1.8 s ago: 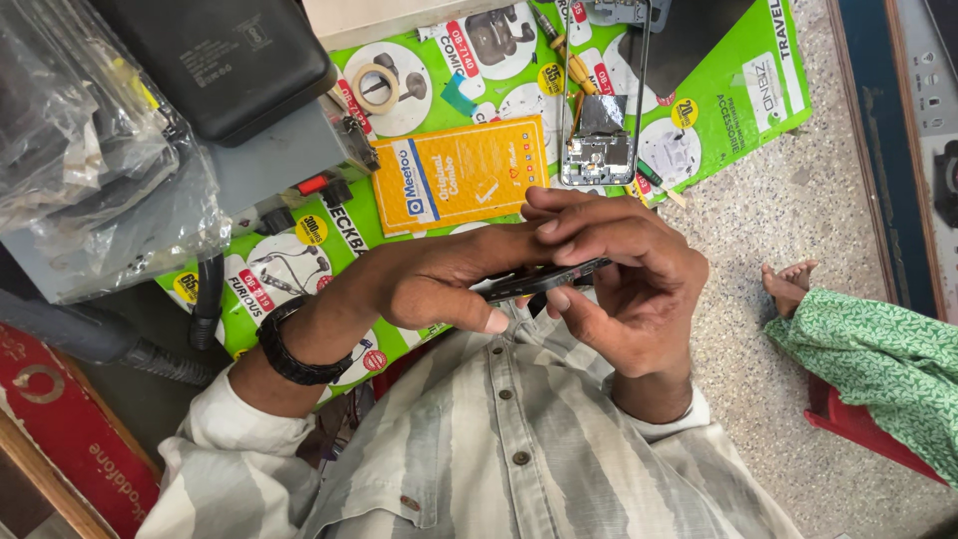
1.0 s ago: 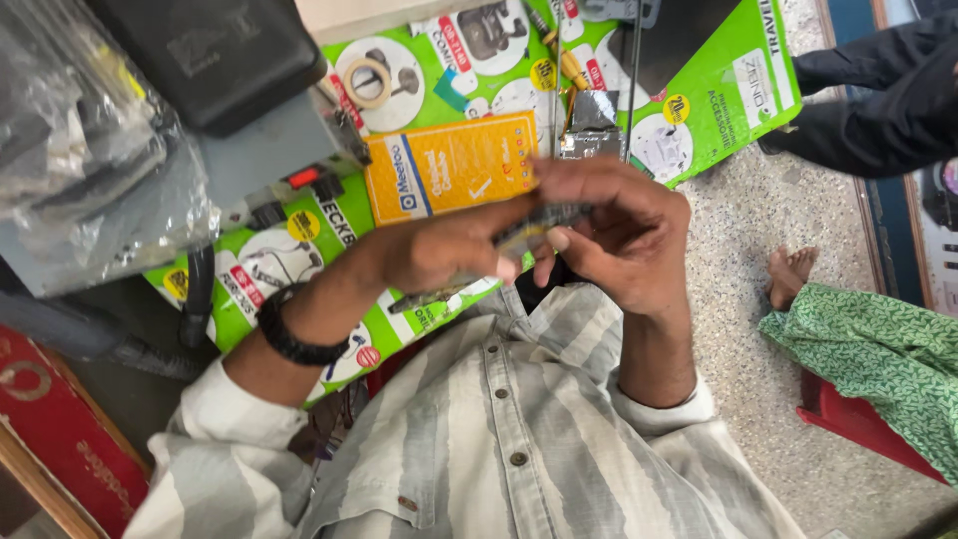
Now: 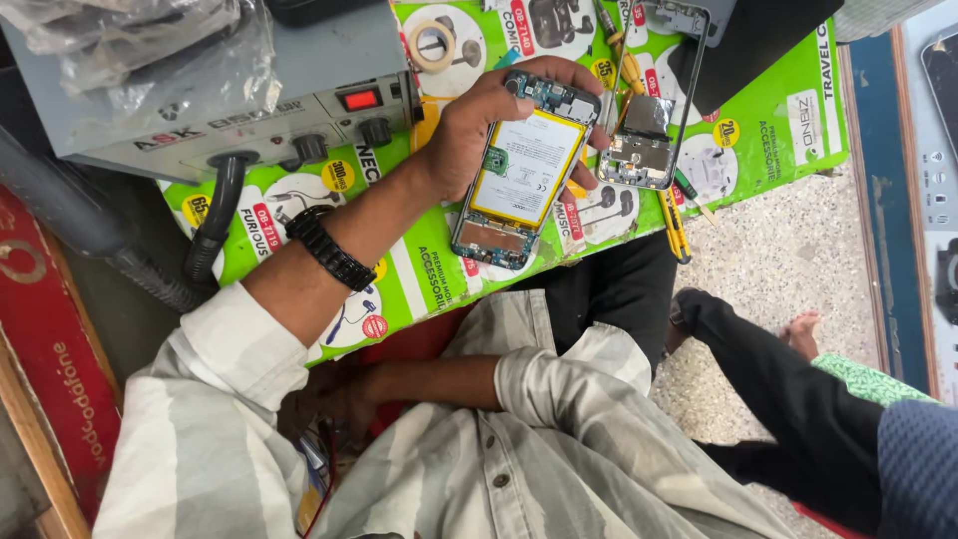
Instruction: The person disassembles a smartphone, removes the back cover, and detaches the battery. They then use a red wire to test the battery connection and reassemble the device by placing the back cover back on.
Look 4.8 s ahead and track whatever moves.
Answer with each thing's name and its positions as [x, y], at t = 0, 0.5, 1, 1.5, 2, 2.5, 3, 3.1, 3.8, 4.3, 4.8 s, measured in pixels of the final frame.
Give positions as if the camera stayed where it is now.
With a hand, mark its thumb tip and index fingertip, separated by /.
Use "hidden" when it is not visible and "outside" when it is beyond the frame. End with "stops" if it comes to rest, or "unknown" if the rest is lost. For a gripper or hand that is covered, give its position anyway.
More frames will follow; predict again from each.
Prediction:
opened smartphone with exposed battery: [527, 169] [525, 165] [547, 208] [564, 235] [569, 233] [584, 259] [619, 290] [619, 290] [620, 295] [620, 288] [525, 330]
red charging cable with white plug: hidden hidden hidden [612, 372] [686, 372] [764, 424] [743, 337] [744, 338] [740, 332] [721, 330] [766, 340]
left hand: [522, 104]/[593, 90] [523, 101]/[589, 83] [541, 189]/[617, 139] [566, 192]/[634, 179] [556, 206]/[645, 165] [558, 258]/[668, 133] [577, 309]/[681, 137] [573, 313]/[666, 152] [589, 316]/[660, 167] [574, 308]/[643, 161] [563, 308]/[634, 249]
right hand: [355, 447]/[299, 429] [346, 495]/[331, 478] [468, 299]/[466, 273] [694, 313]/[693, 321] [845, 332]/[842, 336] [787, 305]/[861, 319] [621, 315]/[716, 290] [622, 316]/[713, 290] [624, 317]/[708, 289] [616, 303]/[694, 298] [659, 319]/[731, 320]

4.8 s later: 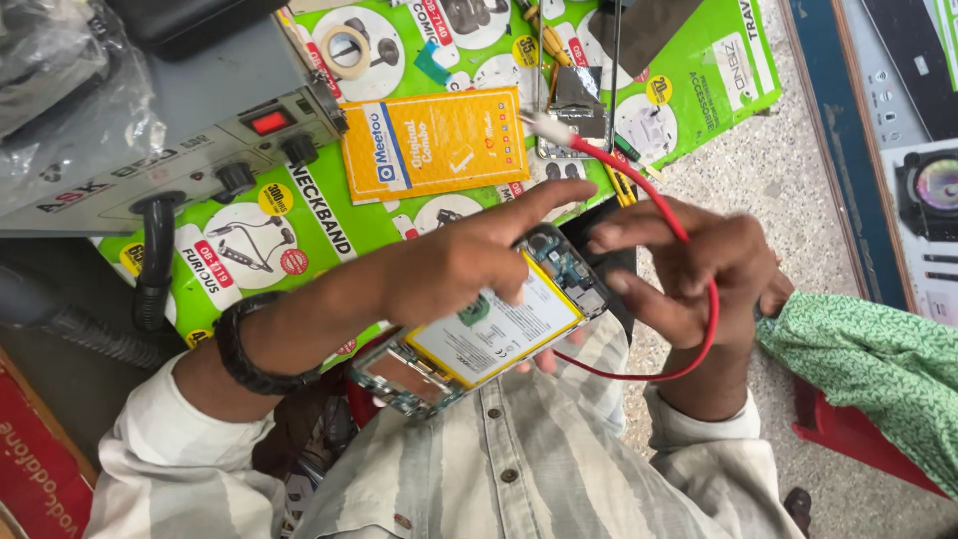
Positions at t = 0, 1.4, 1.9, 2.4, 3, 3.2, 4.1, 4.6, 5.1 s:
opened smartphone with exposed battery: [482, 322] [487, 235] [494, 239] [490, 231] [482, 214] [474, 176] [425, 117] [444, 133] [443, 137]
red charging cable with white plug: [713, 292] [732, 266] [705, 273] [672, 302] [655, 278] [646, 247] [638, 360] [638, 365] [590, 369]
left hand: [513, 294]/[578, 223] [480, 199]/[453, 74] [491, 205]/[462, 79] [483, 185]/[462, 88] [453, 146]/[466, 61] [398, 92]/[496, 62] [347, 78]/[473, 0] [331, 96]/[512, 125] [327, 103]/[504, 124]
right hand: [609, 289]/[677, 278] [619, 341]/[703, 309] [617, 351]/[687, 318] [603, 333]/[658, 328] [585, 331]/[648, 300] [565, 302]/[630, 267] [659, 269]/[601, 247] [591, 283]/[603, 266] [555, 280]/[580, 276]

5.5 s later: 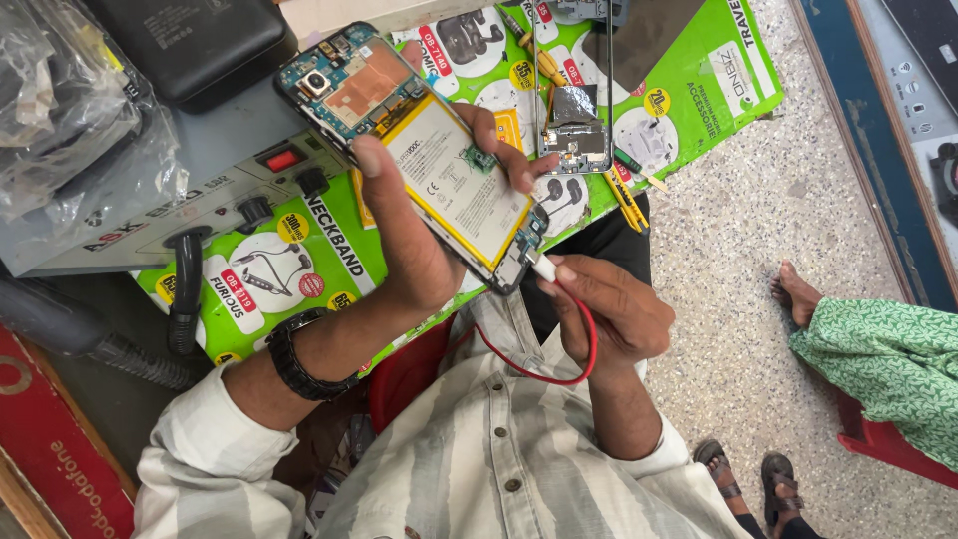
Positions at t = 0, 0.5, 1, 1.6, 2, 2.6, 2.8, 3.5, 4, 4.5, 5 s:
opened smartphone with exposed battery: [424, 160] [433, 161] [436, 142] [513, 88] [511, 90] [515, 95] [515, 95] [460, 155] [487, 194] [519, 216] [518, 220]
red charging cable with white plug: [581, 376] [569, 358] [553, 321] [591, 308] [592, 308] [594, 309] [595, 309] [493, 328] [469, 341] [470, 337] [462, 332]
left hand: [355, 146]/[479, 158] [384, 125]/[458, 149] [473, 119]/[425, 80] [486, 155]/[448, 67] [486, 160]/[450, 71] [491, 165]/[457, 76] [492, 167]/[456, 78] [350, 101]/[499, 66] [398, 152]/[566, 134] [438, 191]/[576, 188] [456, 204]/[574, 189]
right hand: [549, 275]/[564, 272] [528, 258]/[544, 252] [512, 219]/[524, 190] [561, 202]/[563, 171] [562, 208]/[565, 183] [564, 211]/[570, 181] [564, 211]/[571, 183] [506, 261]/[507, 259] [614, 216]/[633, 130] [574, 196]/[591, 102] [568, 195]/[590, 117]

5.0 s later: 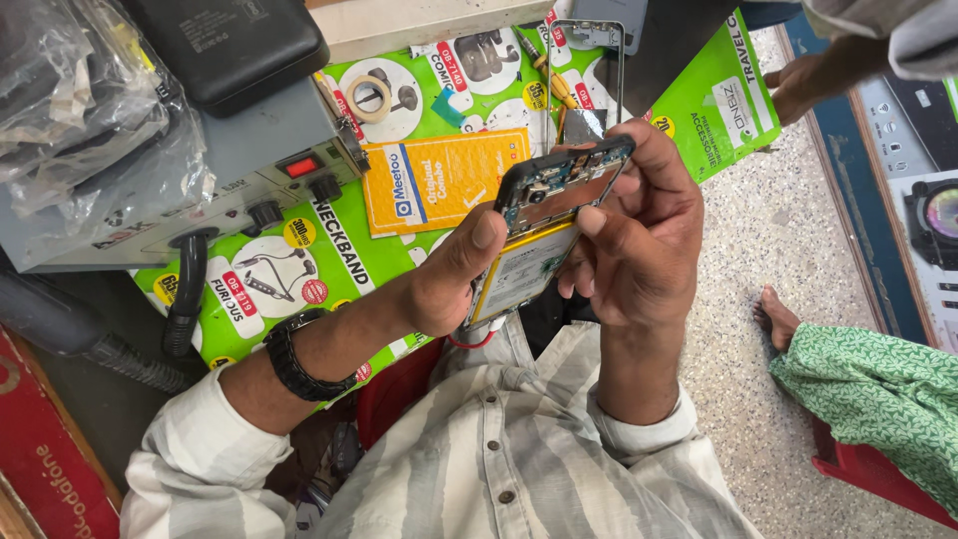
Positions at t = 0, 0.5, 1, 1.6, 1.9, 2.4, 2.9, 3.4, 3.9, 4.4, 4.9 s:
opened smartphone with exposed battery: [539, 237] [549, 240] [534, 227] [508, 173] [498, 213] [503, 238] [499, 244] [494, 242] [489, 222] [500, 224] [478, 289]
red charging cable with white plug: [479, 344] [475, 343] [472, 344] [518, 327] [520, 358] [512, 369] [500, 379] [487, 379] [477, 364] [480, 354] [502, 425]
left hand: [488, 219]/[593, 210] [500, 222]/[576, 256] [499, 193]/[593, 194] [522, 151]/[486, 115] [528, 150]/[488, 115] [533, 178]/[493, 121] [534, 181]/[471, 112] [534, 172]/[464, 115] [528, 150]/[447, 110] [545, 164]/[451, 120] [443, 223]/[501, 169]
right hand: [588, 216]/[613, 143] [566, 229]/[621, 139] [549, 207]/[602, 118] [515, 248]/[515, 182] [554, 249]/[504, 219] [555, 249]/[530, 233] [552, 257]/[532, 238] [552, 243]/[530, 226] [553, 224]/[526, 214] [522, 313]/[518, 269] [516, 270]/[519, 248]

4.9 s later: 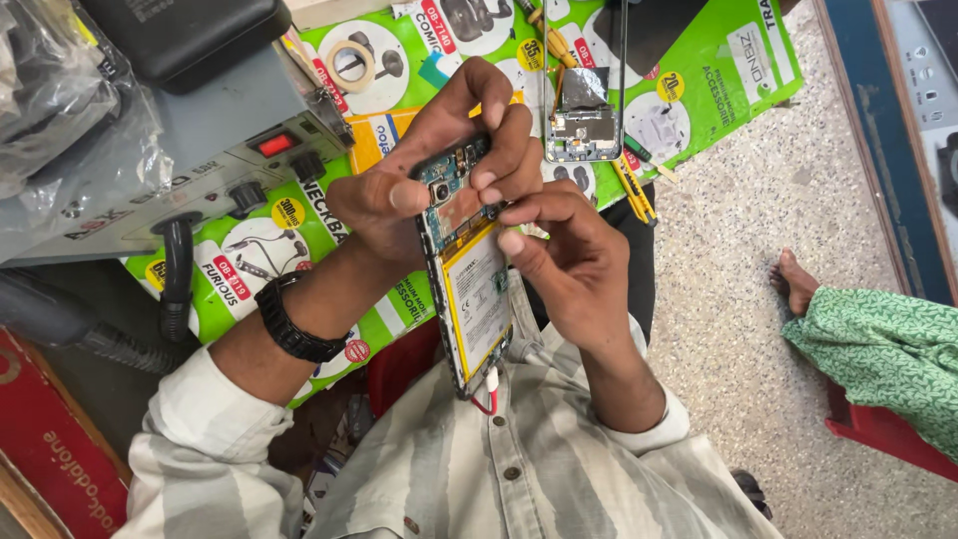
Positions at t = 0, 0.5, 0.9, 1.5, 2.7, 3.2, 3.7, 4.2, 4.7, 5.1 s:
opened smartphone with exposed battery: [464, 266] [485, 206] [468, 158] [495, 198] [524, 226] [537, 240] [533, 240] [532, 240] [533, 254] [536, 257]
red charging cable with white plug: [491, 410] [529, 311] [554, 285] [592, 279] [592, 264] [621, 222] [620, 222] [639, 227] [623, 261] [648, 244]
left hand: [412, 196]/[482, 132] [426, 134]/[405, 107] [361, 118]/[426, 32] [413, 99]/[526, 92] [487, 117]/[588, 135] [510, 143]/[606, 155] [509, 143]/[602, 146] [547, 196]/[591, 125] [554, 203]/[593, 134] [558, 211]/[589, 152]
right hand: [508, 243]/[511, 220] [575, 276]/[554, 258] [528, 275]/[546, 257] [604, 242]/[624, 221] [585, 227]/[615, 185] [577, 225]/[590, 154] [564, 215]/[591, 157] [570, 222]/[617, 170] [565, 241]/[577, 221] [574, 248]/[618, 220]

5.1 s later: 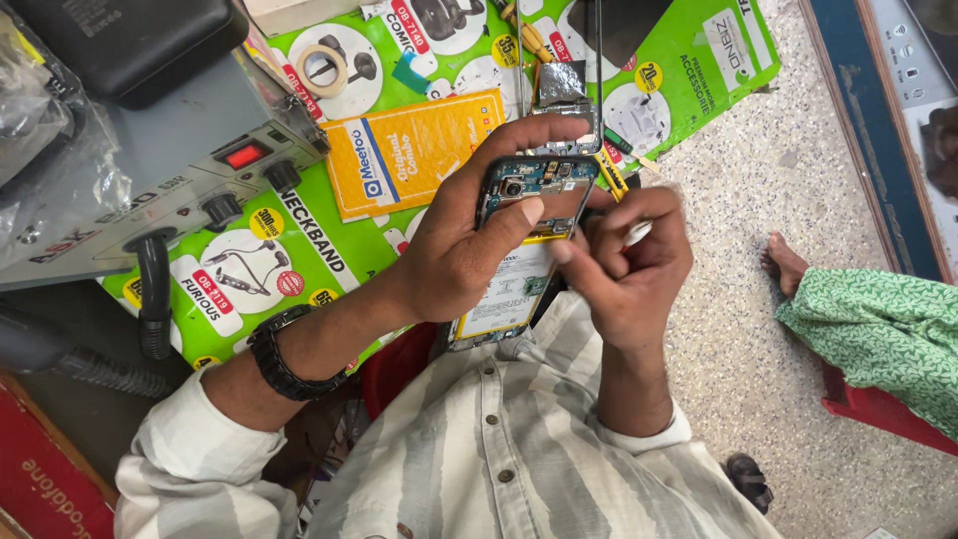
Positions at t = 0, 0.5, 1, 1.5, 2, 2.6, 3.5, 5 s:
opened smartphone with exposed battery: [518, 255] [522, 266] [518, 265] [509, 258] [504, 242] [498, 242] [507, 252] [440, 148]
red charging cable with white plug: [632, 237] [613, 204] [607, 203] [599, 201] [584, 246] [576, 225] hidden [498, 301]
left hand: [536, 207]/[564, 145] [542, 217]/[571, 157] [538, 218]/[576, 148] [531, 203]/[567, 140] [516, 178]/[550, 124] [516, 183]/[548, 123] [523, 199]/[564, 145] [430, 97]/[402, 5]
right hand: [558, 244]/[600, 213] [552, 246]/[578, 182] [548, 243]/[591, 198] [536, 230]/[578, 177] [526, 227]/[533, 207] [519, 225]/[543, 198] [525, 222]/[531, 187] [525, 279]/[515, 256]

